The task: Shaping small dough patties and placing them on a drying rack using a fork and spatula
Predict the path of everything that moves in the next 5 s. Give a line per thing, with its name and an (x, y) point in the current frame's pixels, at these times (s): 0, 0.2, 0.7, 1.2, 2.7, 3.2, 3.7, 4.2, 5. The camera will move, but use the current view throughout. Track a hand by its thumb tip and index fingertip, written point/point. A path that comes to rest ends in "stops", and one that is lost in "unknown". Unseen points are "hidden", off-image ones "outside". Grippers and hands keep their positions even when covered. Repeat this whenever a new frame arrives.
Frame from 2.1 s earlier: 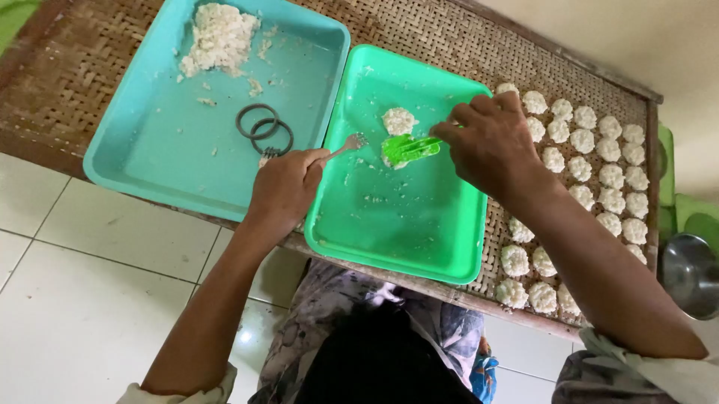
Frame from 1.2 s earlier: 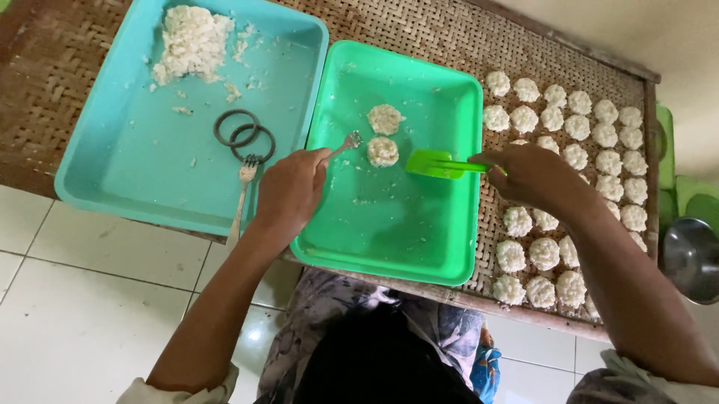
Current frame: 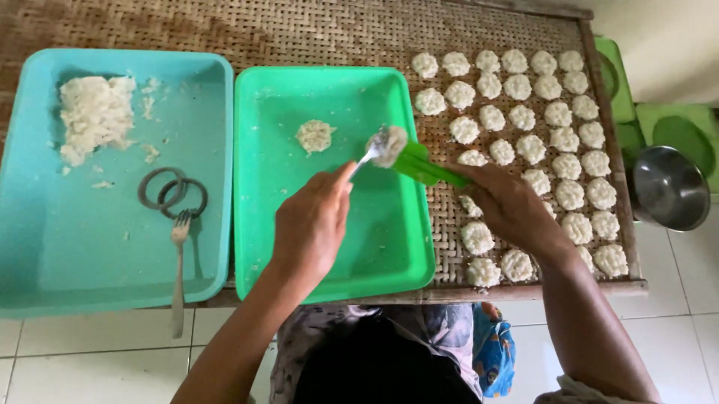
small metal fork: (366, 157) (440, 124) (451, 145) (456, 149) (435, 138) (429, 134) (427, 136) (427, 132) (422, 124)
green plastic spatula: (429, 168) (483, 156) (479, 156) (486, 158) (490, 146) (484, 148) (489, 138) (481, 149) (474, 140)
white dough patty: (389, 146) (461, 125) (457, 127) (461, 128) (463, 134) stops
left hand: (344, 188)/(354, 162) (421, 147)/(430, 126) (425, 167)/(435, 152) (427, 164)/(441, 151) (418, 152)/(424, 141) (414, 150)/(417, 140) (412, 151)/(414, 142) (412, 147)/(415, 136) (404, 143)/(407, 130)
right hand: (465, 187)/(446, 166) (512, 185)/(503, 161) (497, 179)/(484, 160) (506, 184)/(489, 167) (514, 171)/(500, 153) (518, 178)/(499, 158) (525, 166)/(506, 149) (516, 173)/(496, 159) (508, 159)/(489, 146)

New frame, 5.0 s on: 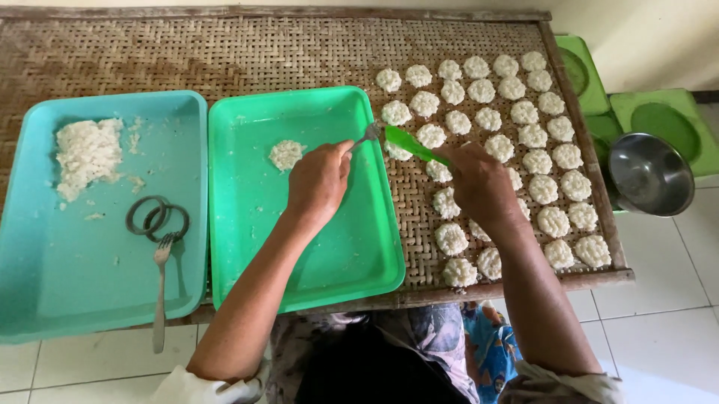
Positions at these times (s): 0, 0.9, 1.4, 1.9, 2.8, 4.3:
small metal fork: (363, 138) (367, 138) (362, 136) (363, 137) (364, 141) (206, 192)
green plastic spatula: (416, 147) (421, 153) (425, 124) (425, 133) (436, 145) (312, 149)
left hand: (347, 158)/(352, 146) (351, 157)/(356, 145) (345, 157)/(352, 144) (347, 157)/(353, 144) (348, 159)/(355, 147) (195, 218)/(200, 201)
right hand: (450, 161)/(431, 150) (458, 167)/(437, 157) (460, 134)/(441, 128) (458, 138)/(443, 135) (468, 154)/(450, 148) (336, 163)/(330, 148)

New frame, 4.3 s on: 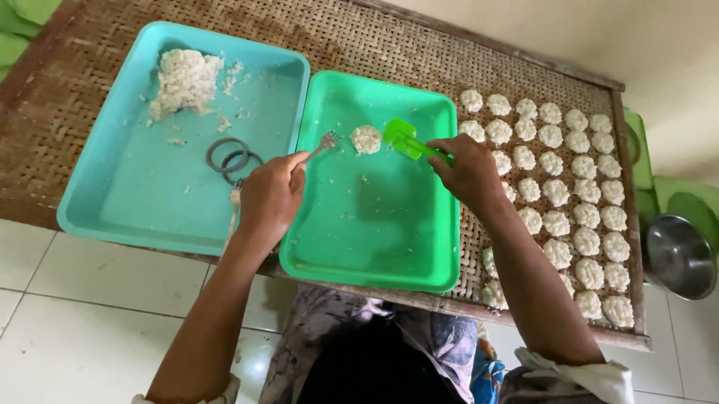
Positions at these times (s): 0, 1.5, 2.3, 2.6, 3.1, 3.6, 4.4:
small metal fork: (318, 149) (309, 149) (326, 157) (333, 153) (324, 153) (321, 149) (317, 152)
green plastic spatula: (413, 143) (390, 126) (442, 222) (419, 230) (401, 152) (415, 152) (358, 201)
white dough patty: (366, 139) (367, 143) (352, 129) stops
left hand: (301, 170)/(308, 156) (293, 168)/(302, 155) (303, 188)/(309, 164) (309, 182)/(320, 160) (300, 184)/(312, 161) (296, 180)/(309, 158) (294, 183)/(305, 160)
right hand: (432, 162)/(430, 147) (434, 118)/(419, 119) (481, 230)/(465, 220) (445, 257)/(439, 244) (435, 162)/(426, 158) (452, 164)/(443, 163) (395, 230)/(366, 218)

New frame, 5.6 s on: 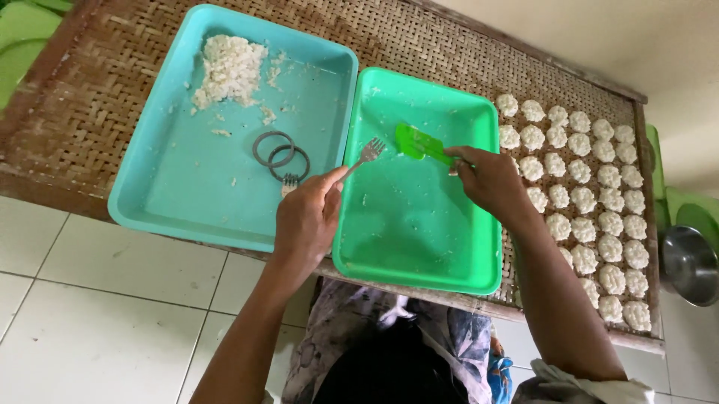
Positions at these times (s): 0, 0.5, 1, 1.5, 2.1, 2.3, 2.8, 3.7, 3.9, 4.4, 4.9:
small metal fork: (359, 162) (360, 162) (365, 164) (364, 165) (359, 165) (358, 169) (360, 152) (374, 161) (384, 173) (522, 202) (528, 219)
green plastic spatula: (426, 146) (424, 157) (447, 155) (444, 135) (417, 130) (443, 113) (473, 140) (418, 142) (433, 162) (543, 228) (537, 232)
white dough patty: hidden (409, 138) (410, 144) (408, 144) (408, 144) (408, 144) (408, 144) (398, 146) (410, 159) (546, 203) (549, 206)
left hand: (336, 187)/(348, 165) (337, 187)/(349, 166) (339, 192)/(353, 170) (338, 192)/(351, 173) (335, 188)/(345, 170) (333, 189)/(346, 173) (347, 167)/(351, 153) (356, 179)/(363, 166) (363, 192)/(373, 178) (504, 212)/(511, 202) (510, 232)/(514, 221)
right hand: (460, 165)/(446, 154) (464, 175)/(447, 164) (484, 165)/(473, 160) (475, 139)/(464, 138) (449, 131)/(449, 126) (467, 118)/(467, 116) (513, 145)/(504, 131) (459, 135)/(441, 129) (463, 165)/(452, 153) (565, 258)/(561, 236) (544, 256)/(543, 238)

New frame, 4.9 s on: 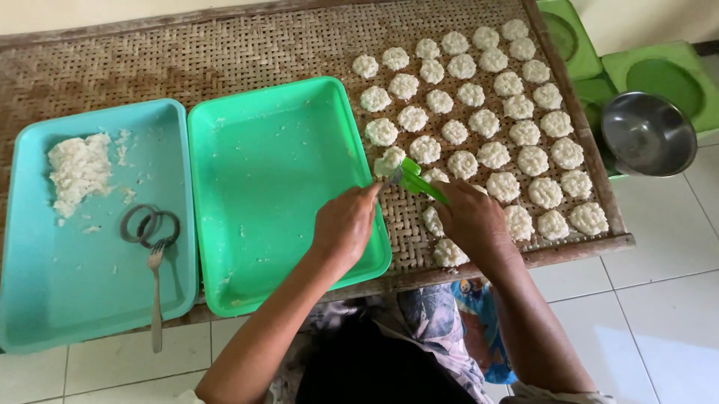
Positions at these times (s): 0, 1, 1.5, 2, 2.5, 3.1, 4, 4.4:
small metal fork: (388, 181) (383, 176) (367, 189) (363, 187) (366, 185) (364, 178) (366, 174) (362, 168)
green plastic spatula: (420, 183) (433, 182) (425, 162) (417, 172) (415, 177) (427, 175) (425, 167) (425, 189)
white dough patty: (390, 162) (391, 167) (383, 170) (380, 172) (384, 173) (384, 170) (375, 163) (385, 163)
left hand: (372, 203)/(379, 188) (368, 195)/(377, 187) (349, 204)/(357, 198) (348, 203)/(356, 195) (349, 199)/(356, 191) (348, 195)/(355, 185) (349, 189)/(356, 180) (342, 186)/(351, 177)
right hand: (435, 205)/(432, 185) (465, 201)/(456, 185) (465, 181)/(452, 166) (459, 194)/(447, 182) (457, 195)/(442, 186) (467, 194)/(450, 181) (461, 192)/(449, 174) (466, 205)/(452, 195)

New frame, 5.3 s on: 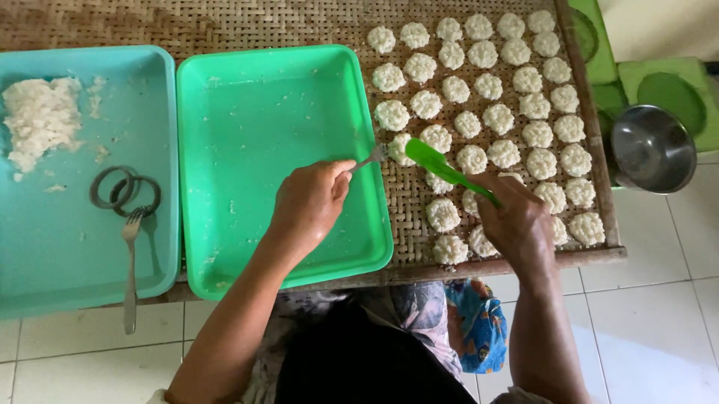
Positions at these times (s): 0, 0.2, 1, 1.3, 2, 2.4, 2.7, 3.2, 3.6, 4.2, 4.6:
green plastic spatula: (444, 168) (441, 163) (439, 150) (436, 152) (437, 158) (438, 168) (435, 166) (447, 146) (423, 133) (409, 147) (428, 158)
left hand: (345, 178)/(354, 167) (360, 176)/(368, 169) (362, 167)/(368, 160) (362, 168)/(369, 161) (358, 173)/(364, 163) (355, 174)/(363, 165) (352, 172)/(360, 163) (345, 173)/(354, 162) (341, 173)/(351, 162) (335, 177)/(344, 164) (340, 179)/(348, 168)
right hand: (485, 191)/(470, 179) (482, 186)/(467, 173) (481, 170)/(466, 157) (479, 172)/(461, 157) (481, 181)/(463, 166) (483, 191)/(468, 178) (483, 186)/(464, 175) (481, 166)/(472, 148) (469, 136)/(451, 132) (459, 145)/(435, 140) (473, 168)/(458, 157)

